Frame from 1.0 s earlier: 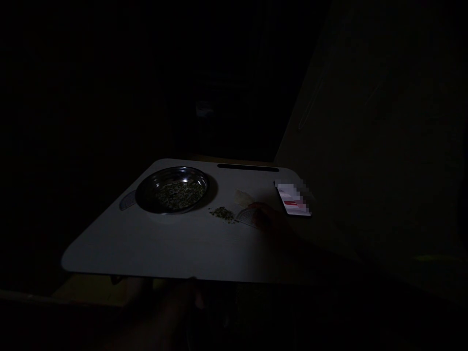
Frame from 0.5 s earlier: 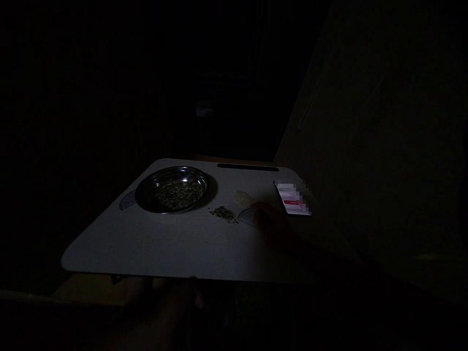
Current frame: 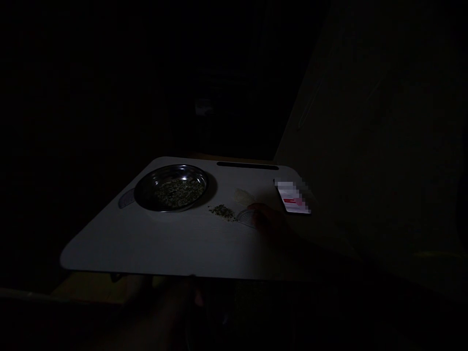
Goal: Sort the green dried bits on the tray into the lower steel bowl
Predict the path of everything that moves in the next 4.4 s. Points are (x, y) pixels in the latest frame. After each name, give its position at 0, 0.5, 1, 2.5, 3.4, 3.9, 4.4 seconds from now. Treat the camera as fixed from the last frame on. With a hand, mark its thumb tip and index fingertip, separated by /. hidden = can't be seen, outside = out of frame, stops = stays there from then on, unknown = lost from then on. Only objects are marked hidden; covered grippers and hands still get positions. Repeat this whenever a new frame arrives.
left hand: (198, 293)/(194, 288) (197, 291)/(190, 284) (197, 294)/(191, 286) (199, 279)/(208, 280) (198, 281)/(203, 281) unknown

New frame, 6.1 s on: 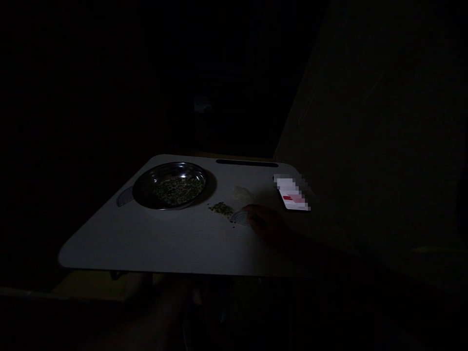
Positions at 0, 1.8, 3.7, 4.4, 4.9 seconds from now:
clear plastic protractor: (241, 216) (236, 223) (217, 263) (239, 218) (242, 217)
right hand: (251, 221)/(241, 210) (246, 225)/(235, 210) (228, 276)/(217, 250) (246, 227)/(243, 210) (248, 225)/(243, 209)

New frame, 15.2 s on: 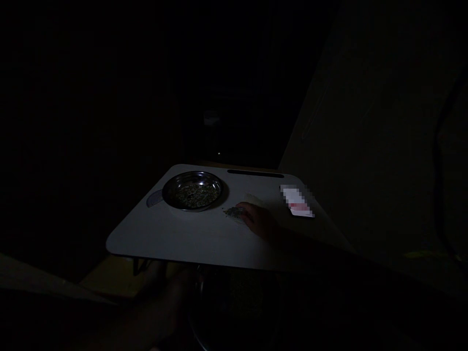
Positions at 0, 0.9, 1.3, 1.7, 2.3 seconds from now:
clear plastic protractor: (235, 213) (233, 221) (229, 226) (239, 225) (247, 224)
left hand: (198, 275)/(196, 267) (197, 272)/(193, 263) (196, 274)/(191, 268) (195, 270)/(193, 265) (192, 262)/(195, 261)
right hand: (242, 216)/(236, 207) (239, 221)/(236, 208) (233, 231)/(229, 217) (242, 227)/(239, 214) (251, 227)/(250, 215)

